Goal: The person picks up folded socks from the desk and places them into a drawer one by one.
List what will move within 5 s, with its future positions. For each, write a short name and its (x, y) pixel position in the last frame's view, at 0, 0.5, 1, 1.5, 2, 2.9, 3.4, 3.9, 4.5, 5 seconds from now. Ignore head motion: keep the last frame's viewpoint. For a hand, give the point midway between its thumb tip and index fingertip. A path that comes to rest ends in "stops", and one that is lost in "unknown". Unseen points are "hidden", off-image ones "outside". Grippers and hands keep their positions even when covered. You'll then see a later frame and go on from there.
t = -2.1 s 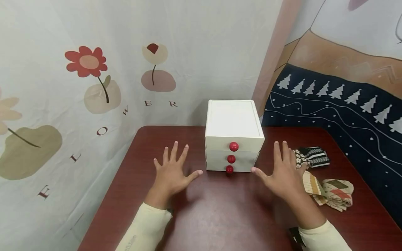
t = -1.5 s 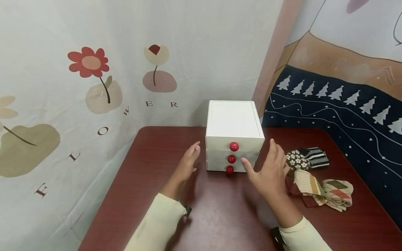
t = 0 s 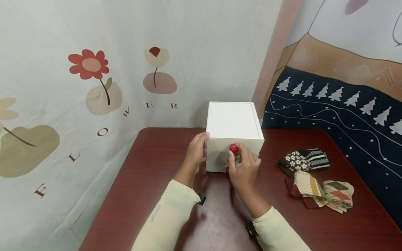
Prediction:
white top drawer with red knob: (235, 145) (235, 149) (236, 153) (237, 158) (237, 162) stops
right hand: (228, 149) (228, 155) (229, 162) (230, 170) (231, 176) (288, 164) (292, 169) (294, 173) (294, 179) (292, 180)

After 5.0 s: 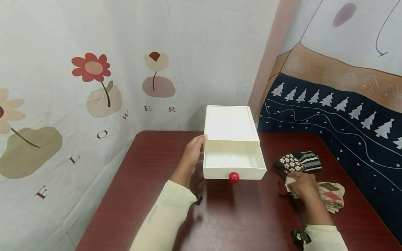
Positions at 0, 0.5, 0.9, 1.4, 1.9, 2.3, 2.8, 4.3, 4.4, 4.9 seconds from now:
cream folded socks with mustard and green stripes: (298, 185) (294, 184) (291, 177) (290, 165) (285, 143) (272, 134) (242, 139) (217, 155) stops
right hand: (286, 181) (283, 179) (280, 173) (281, 161) (275, 139) (262, 130) (233, 136) (212, 155) (211, 156) (208, 158)

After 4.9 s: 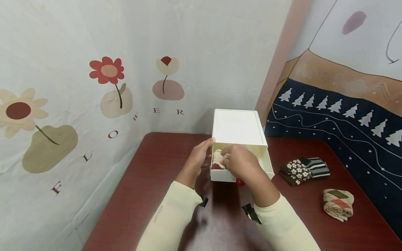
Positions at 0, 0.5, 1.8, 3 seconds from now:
right hand: (216, 159) (217, 161) (258, 149) (300, 162)

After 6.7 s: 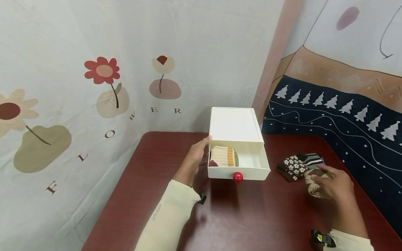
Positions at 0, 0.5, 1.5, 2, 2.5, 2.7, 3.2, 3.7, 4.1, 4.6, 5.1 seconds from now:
beige argyle folded socks: (318, 183) (308, 173) (283, 150) (265, 148) (250, 152) (247, 153) stops
right hand: (313, 170) (302, 161) (277, 137) (258, 136) (242, 143) (239, 146) (237, 150) (240, 149) (240, 151) (238, 152) (234, 170)

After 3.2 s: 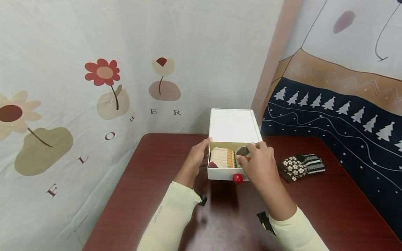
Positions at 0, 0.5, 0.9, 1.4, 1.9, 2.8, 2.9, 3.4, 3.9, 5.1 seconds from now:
white top drawer with red knob: (238, 166) (238, 166) (238, 166) (238, 166) (238, 165) (238, 164) (238, 163) (237, 158) (236, 153) (235, 149)
right hand: (237, 151) (240, 150) (240, 151) (238, 153) (235, 170) (231, 176) (231, 174) (229, 165) (228, 155) (227, 151)

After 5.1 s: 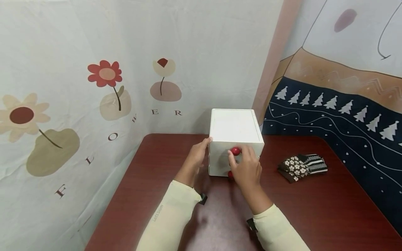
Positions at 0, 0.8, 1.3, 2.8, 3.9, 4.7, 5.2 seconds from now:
white middle drawer with red knob: (232, 162) (233, 162) (234, 162) (235, 173) stops
right hand: (228, 151) (227, 165) (227, 164) (229, 184) (241, 179) (277, 163) (283, 164)

